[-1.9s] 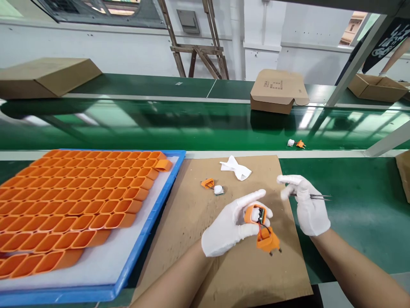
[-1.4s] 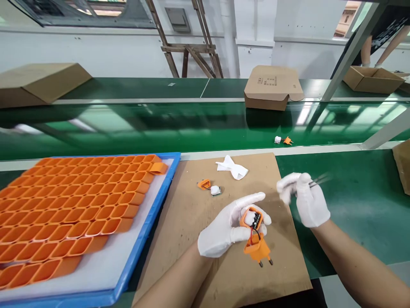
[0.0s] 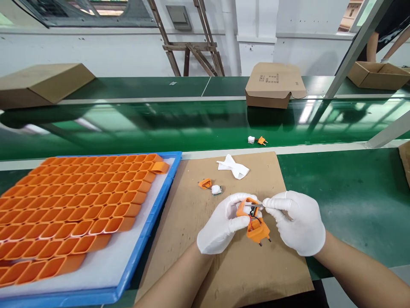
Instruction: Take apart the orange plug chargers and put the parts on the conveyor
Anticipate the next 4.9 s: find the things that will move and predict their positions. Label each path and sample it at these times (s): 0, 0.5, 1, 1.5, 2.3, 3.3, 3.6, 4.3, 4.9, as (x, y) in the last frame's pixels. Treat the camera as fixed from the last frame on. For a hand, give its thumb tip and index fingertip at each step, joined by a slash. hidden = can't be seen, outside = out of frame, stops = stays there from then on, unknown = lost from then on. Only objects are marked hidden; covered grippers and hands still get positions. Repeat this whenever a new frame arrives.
orange plug charger: (254, 220) (252, 223) (252, 224) (257, 226) (247, 153) (246, 140) stops
metal tweezers: (259, 204) (261, 200) (258, 208) (290, 196) (265, 144) (182, 133) (206, 153) (279, 213) (291, 210)
orange charger shell: hidden hidden hidden hidden hidden (95, 245) (182, 216) (244, 207) (252, 219)
orange plug with wired circuit board: (257, 140) (257, 140) (257, 140) (257, 140) (257, 140) (154, 152) (176, 169) (257, 231) (258, 228)
left hand: (251, 219)/(255, 203) (245, 219)/(255, 203) (246, 222)/(255, 208) (256, 229)/(255, 205) (214, 204)/(212, 185) (61, 257)/(95, 235) (177, 192)/(191, 196) (264, 203)/(254, 210) (258, 203)/(261, 213)
right hand: (273, 205)/(266, 205) (280, 204)/(269, 200) (277, 210)/(266, 208) (273, 198)/(274, 179) (260, 148)/(263, 147) (166, 138)/(173, 138) unknown

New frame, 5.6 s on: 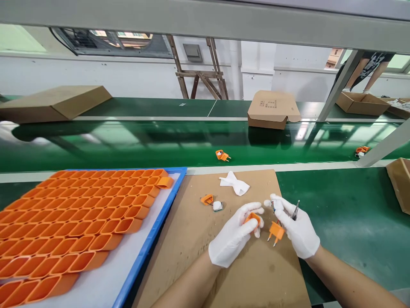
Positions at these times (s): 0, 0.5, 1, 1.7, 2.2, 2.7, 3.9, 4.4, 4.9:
metal tweezers: (296, 210) (289, 209) (292, 211) (289, 222) (291, 223) (286, 232) (278, 248) hidden hidden
orange charger shell: (253, 220) (250, 223) (244, 219) (245, 216) (244, 224) (256, 221) (256, 227) (256, 228) (259, 229)
orange plug with wired circuit board: (277, 221) (277, 220) (278, 217) (274, 220) (275, 217) (274, 221) (269, 226) hidden hidden
left hand: (258, 219)/(263, 209) (261, 229)/(256, 216) (256, 224)/(241, 215) (258, 224)/(249, 208) (257, 229)/(256, 208) (257, 229)/(259, 205) (261, 233)/(263, 216) (258, 233)/(263, 216) (263, 237)/(265, 219)
right hand: (274, 207)/(268, 200) (269, 211)/(272, 209) (272, 213)/(269, 207) (272, 220)/(266, 209) (276, 218)/(271, 205) (275, 222)/(268, 208) (275, 229)/(265, 235) unknown

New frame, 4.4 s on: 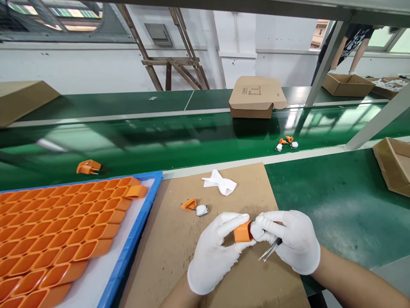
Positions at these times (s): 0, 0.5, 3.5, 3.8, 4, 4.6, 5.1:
metal tweezers: hidden hidden (270, 140) (263, 134) (214, 147) (256, 193) (265, 218)
orange charger shell: (243, 232) (246, 233) (242, 161) (238, 158) (233, 155) stops
orange charger shell: hidden hidden hidden hidden (55, 267) (212, 229) (227, 224)
orange plug with wired circuit board: (292, 142) (292, 142) (292, 142) (292, 142) (148, 167) hidden (242, 226)
left hand: (248, 236)/(249, 218) (253, 239)/(253, 220) (158, 228)/(166, 235) (92, 255)/(89, 263) (81, 260)/(85, 271) (219, 236)/(214, 233) (243, 221)/(233, 223)

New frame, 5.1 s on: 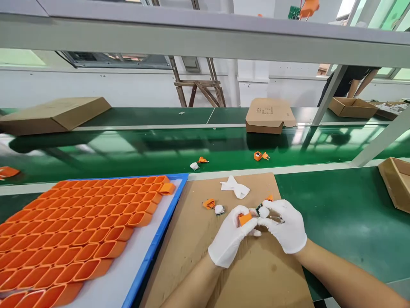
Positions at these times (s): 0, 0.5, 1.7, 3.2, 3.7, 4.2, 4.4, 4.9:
metal tweezers: (275, 218) (277, 228) (273, 230) (289, 227) (282, 238) (278, 248) (277, 252) (272, 249)
orange charger shell: (245, 219) (242, 227) (242, 222) (247, 224) (249, 227) (250, 228) (251, 229) (253, 222)
orange plug with wired circuit board: (265, 208) (260, 219) (265, 223) (263, 212) (259, 217) (260, 222) (260, 223) (264, 220)
left hand: (258, 216)/(248, 220) (252, 215)/(246, 227) (262, 220)/(246, 224) (252, 227)/(249, 216) (250, 229)/(256, 214) (251, 231)/(257, 214) (252, 231)/(258, 216) (257, 228)/(256, 212)
right hand: (261, 218)/(261, 207) (260, 230)/(256, 209) (261, 231)/(256, 214) (273, 221)/(266, 207) (268, 227)/(261, 214) unknown

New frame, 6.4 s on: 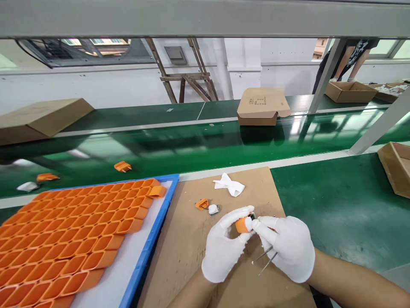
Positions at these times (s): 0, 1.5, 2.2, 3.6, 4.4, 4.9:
metal tweezers: (266, 258) (273, 220) (267, 233) (272, 212) (266, 216) (267, 214)
orange charger shell: (243, 225) (251, 235) (249, 228) (247, 232) (254, 235) (253, 248)
orange plug with wired circuit board: (251, 222) (264, 243) (261, 229) (262, 240) (267, 250) (257, 266)
left hand: (250, 228)/(250, 213) (253, 234)/(261, 222) (246, 230)/(256, 214) (255, 234)/(257, 219) (261, 246)/(259, 222) (266, 248)/(261, 229)
right hand: (267, 230)/(252, 229) (256, 233)/(257, 238) (257, 238)/(259, 235) (258, 221)/(254, 223) (246, 239)/(253, 241) unknown

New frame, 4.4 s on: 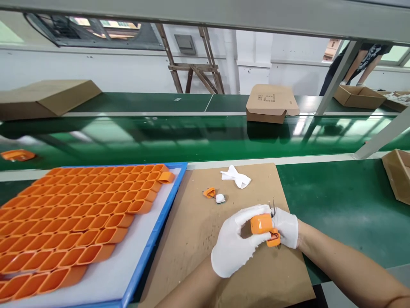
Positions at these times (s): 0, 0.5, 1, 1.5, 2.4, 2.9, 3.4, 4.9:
metal tweezers: (273, 208) (275, 206) (276, 204) (301, 207) (271, 202) (262, 212) (262, 214) (266, 215)
orange charger shell: (261, 224) (261, 234) (259, 220) (254, 214) (248, 208) (250, 208) (252, 212) (254, 213)
orange plug with wired circuit board: (274, 239) (265, 251) (270, 229) (260, 228) (258, 207) (258, 206) (260, 207) (257, 212)
left hand: (267, 235)/(266, 213) (274, 236)/(271, 217) (265, 223)/(261, 210) (252, 217)/(259, 201) (252, 210)/(253, 194) (249, 209)/(255, 196) (247, 211)/(259, 197) (258, 216)/(260, 202)

